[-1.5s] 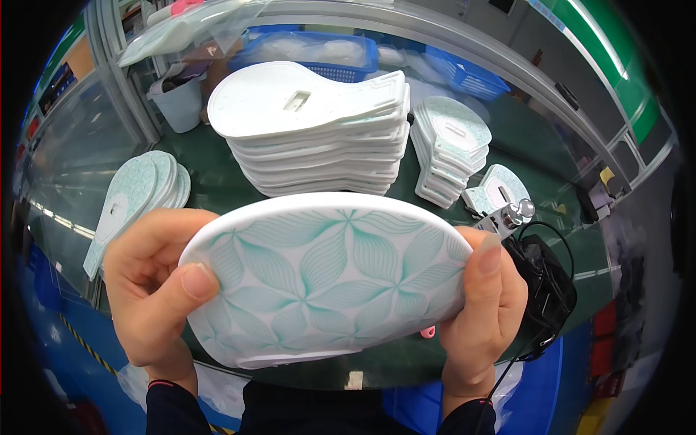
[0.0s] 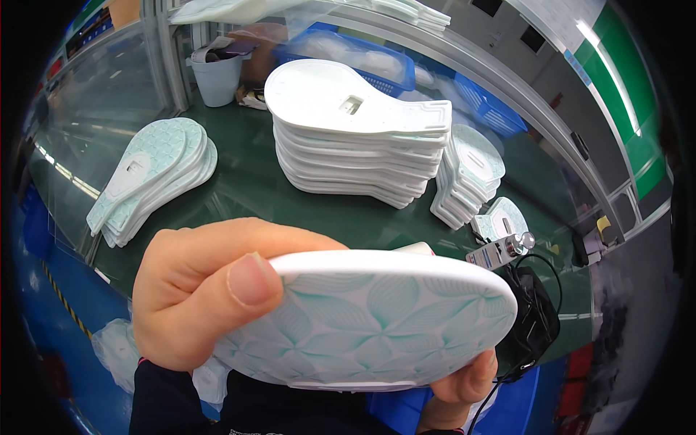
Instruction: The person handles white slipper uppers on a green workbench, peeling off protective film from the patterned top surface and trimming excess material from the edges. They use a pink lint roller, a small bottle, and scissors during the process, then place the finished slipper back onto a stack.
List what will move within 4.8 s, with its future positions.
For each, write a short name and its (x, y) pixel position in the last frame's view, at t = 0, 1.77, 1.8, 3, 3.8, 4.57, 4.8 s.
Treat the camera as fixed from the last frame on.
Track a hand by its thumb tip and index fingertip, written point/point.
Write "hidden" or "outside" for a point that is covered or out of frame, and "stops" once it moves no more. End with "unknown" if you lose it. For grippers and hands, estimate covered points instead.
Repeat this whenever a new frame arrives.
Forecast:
white slipper piece with teal floral pattern: (359, 324) (377, 356) (377, 358) (520, 204) (505, 223) (511, 228) (508, 228)
left hand: (263, 265)/(320, 267) (330, 345)/(361, 306) (332, 349)/(364, 308) (549, 184)/(545, 164) (507, 214)/(500, 190) (496, 231)/(504, 215) (484, 245)/(498, 224)
right hand: (491, 357)/(459, 302) (480, 359)/(451, 321) (481, 359)/(451, 321) (450, 286)/(429, 267) (427, 323)/(403, 310) (414, 335)/(390, 318) (413, 336)/(389, 319)

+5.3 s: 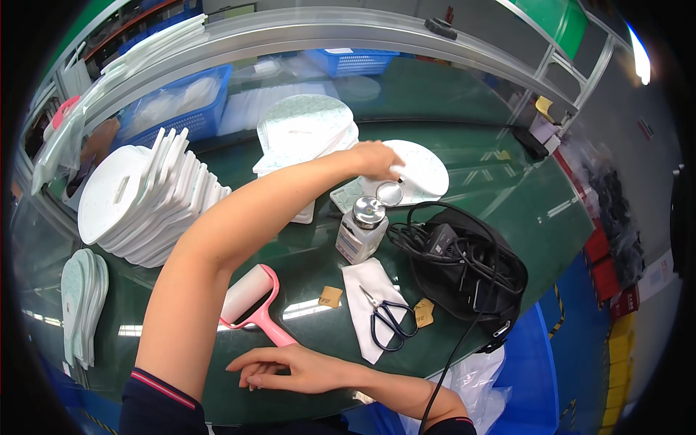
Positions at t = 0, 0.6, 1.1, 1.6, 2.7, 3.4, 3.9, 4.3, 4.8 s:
white slipper piece with teal floral pattern: (407, 174) (404, 174) (409, 169) (406, 168) (341, 191) stops
white slipper piece with teal floral pattern: (73, 299) (73, 299) (73, 299) (73, 299) (73, 299) (73, 299) (73, 299) (73, 297) (77, 333)
left hand: (392, 178)/(402, 166) (371, 209)/(380, 181) (381, 199)/(382, 156) (387, 196)/(376, 153) outside/(222, 428) outside/(201, 429) (117, 368)/(103, 348) (85, 306)/(79, 293) (55, 331)/(52, 316)
right hand: (257, 381)/(234, 367) (257, 385)/(234, 371) (261, 384)/(237, 371) (261, 385)/(238, 372) outside outside outside outside outside/(158, 401)

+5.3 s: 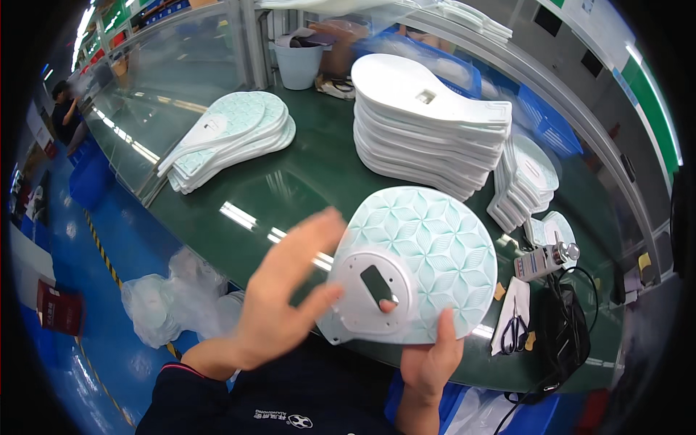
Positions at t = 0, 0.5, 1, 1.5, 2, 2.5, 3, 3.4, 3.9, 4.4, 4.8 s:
white slipper piece with teal floral pattern: (408, 266) (442, 289) (443, 292) (437, 291) (432, 286) (434, 307) (431, 301) (428, 294) (424, 294) (421, 287) (423, 287)
left hand: (340, 287)/(334, 224) (351, 329)/(369, 283) (324, 334)/(367, 297) (369, 361)/(372, 276) (319, 271)/(353, 274) (276, 262)/(381, 269) (268, 277)/(360, 281) (318, 269)/(379, 270) (317, 271)/(380, 278) (312, 264)/(379, 268) (323, 260)/(380, 262)
right hand: (452, 311)/(444, 273) (552, 336)/(515, 290) (542, 364)/(534, 313) (482, 361)/(545, 329) (507, 354)/(525, 320) (525, 368)/(524, 326) (523, 359)/(520, 317) (522, 351)/(518, 311) (522, 355)/(515, 313) (450, 366)/(537, 327) (491, 369)/(524, 327)

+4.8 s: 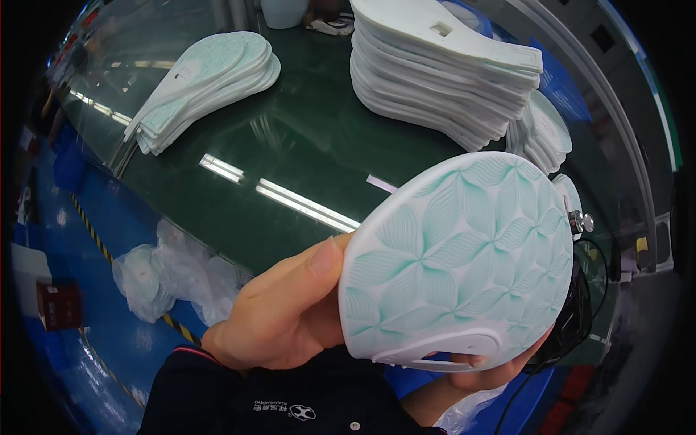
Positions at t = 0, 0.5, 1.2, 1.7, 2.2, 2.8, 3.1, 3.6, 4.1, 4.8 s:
white slipper piece with teal floral pattern: (457, 266) (453, 266) (459, 260) (469, 262) (460, 222) (459, 272) (450, 266) (456, 276) (458, 283) (444, 318)
left hand: (320, 233)/(397, 229) (260, 238)/(366, 228) (287, 250)/(370, 226) (322, 233)/(373, 198) (358, 246)/(432, 219) (347, 310)/(432, 255) (358, 303)/(433, 253) (375, 306)/(441, 261) (395, 310)/(452, 268) (397, 373)/(410, 323)
right hand: (514, 356)/(544, 304) (529, 333)/(521, 284) (529, 351)/(533, 285) (534, 332)/(515, 279) (377, 327)/(401, 281) (383, 377)/(410, 372) (375, 359)/(399, 356) (380, 369)/(400, 366) (368, 375)/(398, 366) (513, 269)/(537, 240)

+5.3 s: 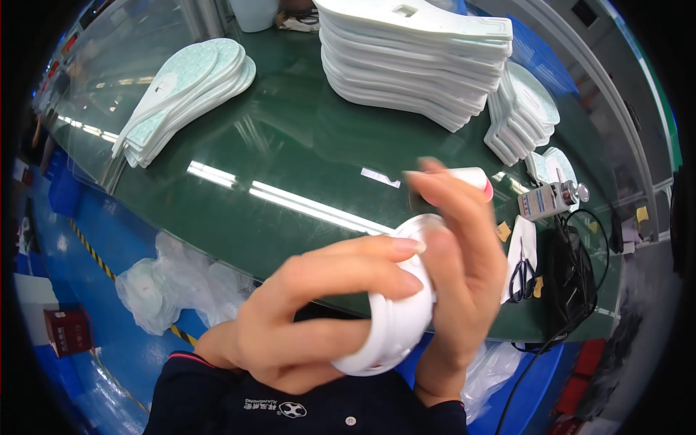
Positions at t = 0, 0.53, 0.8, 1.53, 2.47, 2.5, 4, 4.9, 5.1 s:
white slipper piece with teal floral pattern: (400, 310) (416, 310) (412, 308) (412, 310) (407, 268) (409, 271) (415, 307) stops
dark-handled scissors: (522, 274) (522, 274) (522, 274) (522, 274) (528, 271) (527, 272) (464, 334) (460, 330) (459, 330)
left hand: (366, 353)/(365, 342) (386, 337)/(387, 322) (380, 339)/(382, 324) (376, 339)/(379, 326) (322, 284)/(323, 257) (325, 287)/(324, 260) (350, 341)/(366, 332) (357, 340)/(369, 324) unknown
right hand: (415, 247)/(421, 195) (423, 365)/(456, 279) (417, 360)/(448, 285) (422, 352)/(444, 284) (525, 284)/(536, 274) (527, 288)/(539, 277) (439, 333)/(462, 335) (447, 334)/(461, 330) (445, 337)/(456, 332)

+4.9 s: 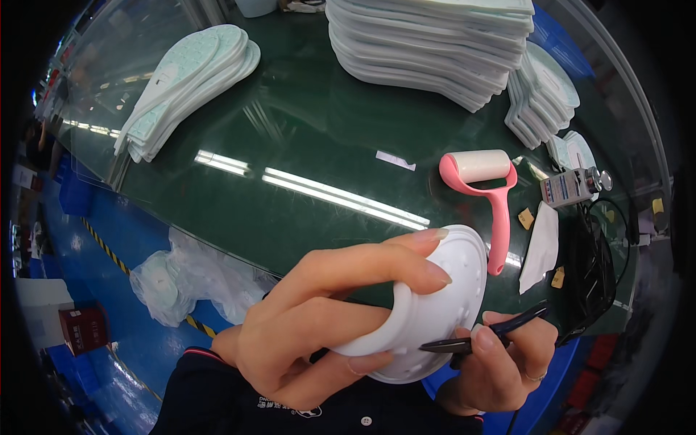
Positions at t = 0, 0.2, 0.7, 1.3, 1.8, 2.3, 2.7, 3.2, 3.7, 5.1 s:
white slipper piece with teal floral pattern: (432, 311) (430, 311) (425, 311) (427, 312) (435, 316) (431, 317) (429, 315) (438, 316) (436, 319) (419, 319)
dark-handled scissors: (484, 336) (482, 335) (480, 336) (480, 337) (500, 344) (484, 344) (481, 341) (495, 344) (486, 345) (552, 252)
right hand: (468, 334)/(484, 334) (465, 336)/(478, 335) (465, 327)/(476, 331) (466, 326)/(476, 330) (466, 341)/(499, 342) (464, 335)/(482, 339) (465, 331)/(478, 333) (461, 335)/(494, 340) (468, 346)/(477, 345) (550, 258)/(563, 239)

